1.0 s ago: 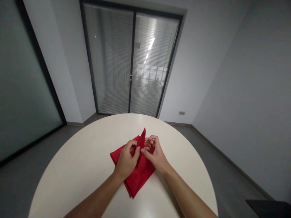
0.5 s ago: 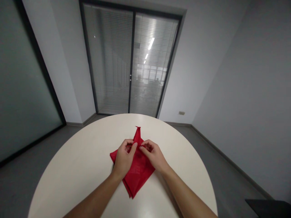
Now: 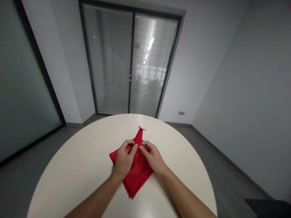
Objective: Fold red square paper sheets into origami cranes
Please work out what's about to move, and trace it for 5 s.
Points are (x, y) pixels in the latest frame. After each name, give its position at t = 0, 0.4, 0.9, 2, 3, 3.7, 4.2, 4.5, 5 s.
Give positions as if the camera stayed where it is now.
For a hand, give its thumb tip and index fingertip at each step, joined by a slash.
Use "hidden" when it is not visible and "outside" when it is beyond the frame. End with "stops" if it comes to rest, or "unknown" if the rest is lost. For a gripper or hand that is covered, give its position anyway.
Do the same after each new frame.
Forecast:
left hand: (137, 144)/(136, 144) (138, 145)/(137, 144) (139, 145)/(137, 143) (140, 146)/(138, 146) (136, 145)/(135, 145) (140, 148)/(134, 136) (138, 146)/(136, 142) (136, 146)/(137, 141) (134, 143)/(133, 143)
right hand: (139, 146)/(139, 149) (141, 145)/(142, 143) (140, 147)/(141, 144) (144, 145)/(141, 144) (147, 142)/(146, 142) (145, 147)/(144, 138) (146, 147)/(144, 141) (145, 147)/(144, 142) (148, 143)/(146, 139)

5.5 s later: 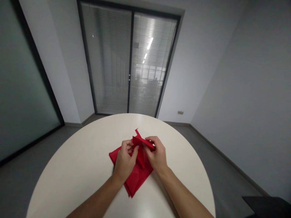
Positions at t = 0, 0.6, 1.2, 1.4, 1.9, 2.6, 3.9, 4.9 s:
red paper sheet (origami crane): (141, 147) (139, 148) (140, 148) (139, 148) (131, 150) (135, 150) (135, 145) (137, 146)
left hand: (137, 146)/(133, 144) (132, 142)/(134, 140) (134, 149)/(138, 143) (134, 148)/(134, 142) (128, 141)/(124, 137) (137, 143)/(133, 140) (135, 145)/(122, 132) (127, 145)/(132, 140)
right hand: (146, 145)/(145, 141) (145, 146)/(141, 142) (147, 148)/(139, 144) (143, 151)/(140, 140) (135, 178)/(138, 139) (138, 160)/(139, 140) (144, 150)/(144, 147) (144, 143)/(152, 128)

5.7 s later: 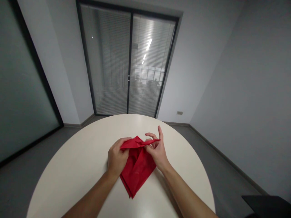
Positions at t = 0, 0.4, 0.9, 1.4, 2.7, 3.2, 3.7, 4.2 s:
red paper sheet (origami crane): (137, 147) (139, 148) (141, 152) (139, 154) (137, 163) (137, 164) (133, 165) (134, 165)
stack of red square paper sheets: (133, 174) (133, 174) (133, 174) (133, 174) (133, 174) (133, 174) (133, 174) (132, 180)
left hand: (128, 145)/(132, 140) (129, 147)/(133, 142) (130, 143)/(130, 139) (126, 138)/(127, 145) (118, 146)/(119, 145) (129, 155)/(131, 145) (129, 158)/(128, 147) (131, 156)/(127, 147)
right hand: (144, 145)/(160, 127) (151, 138)/(158, 129) (155, 136)/(161, 130) (156, 134)/(159, 133) (148, 146)/(148, 143) (146, 150)/(144, 146) (129, 158)/(130, 148) (132, 152)/(131, 144)

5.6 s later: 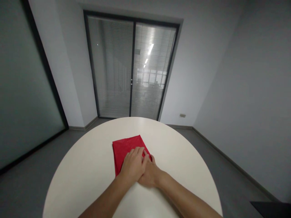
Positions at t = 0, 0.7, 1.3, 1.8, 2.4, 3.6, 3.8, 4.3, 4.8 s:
red paper sheet (origami crane): (130, 153) (117, 146) (105, 142) stops
stack of red square paper sheets: (126, 157) (115, 150) (105, 145) (104, 141) stops
left hand: (144, 153)/(143, 148) (134, 151)/(128, 146) (120, 148)/(118, 142) (137, 143)/(139, 137) (138, 147)/(138, 140) stops
right hand: (133, 177)/(130, 157) (143, 160)/(138, 155) (145, 154)/(145, 146) (141, 146)/(140, 141) (141, 149)/(143, 140) stops

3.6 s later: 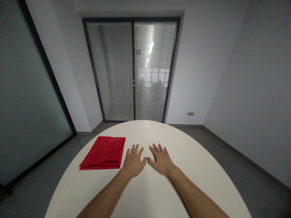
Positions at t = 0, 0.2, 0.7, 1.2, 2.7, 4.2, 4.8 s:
red paper sheet (origami crane): (105, 151) (105, 151) (105, 151) (105, 151) (146, 163) (162, 159) (151, 166)

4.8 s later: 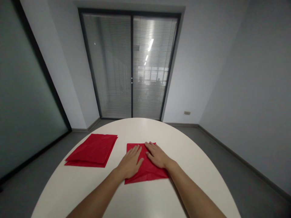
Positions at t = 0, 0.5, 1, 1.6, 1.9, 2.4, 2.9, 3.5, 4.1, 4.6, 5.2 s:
red paper sheet (origami crane): (145, 162) (142, 161) (143, 159) (143, 159) (143, 159) (143, 159) (143, 159) (142, 154) (142, 152) stops
left hand: (143, 159)/(142, 149) (138, 157)/(140, 148) (138, 157)/(141, 147) (139, 159)/(141, 148) (139, 159)/(141, 149) (139, 159)/(141, 150) (140, 161)/(143, 150) (141, 173)/(143, 156) (141, 166)/(142, 154) (140, 166)/(142, 154) (139, 168)/(142, 157)
right hand: (146, 153)/(144, 145) (141, 159)/(140, 148) (140, 172)/(140, 149) unknown

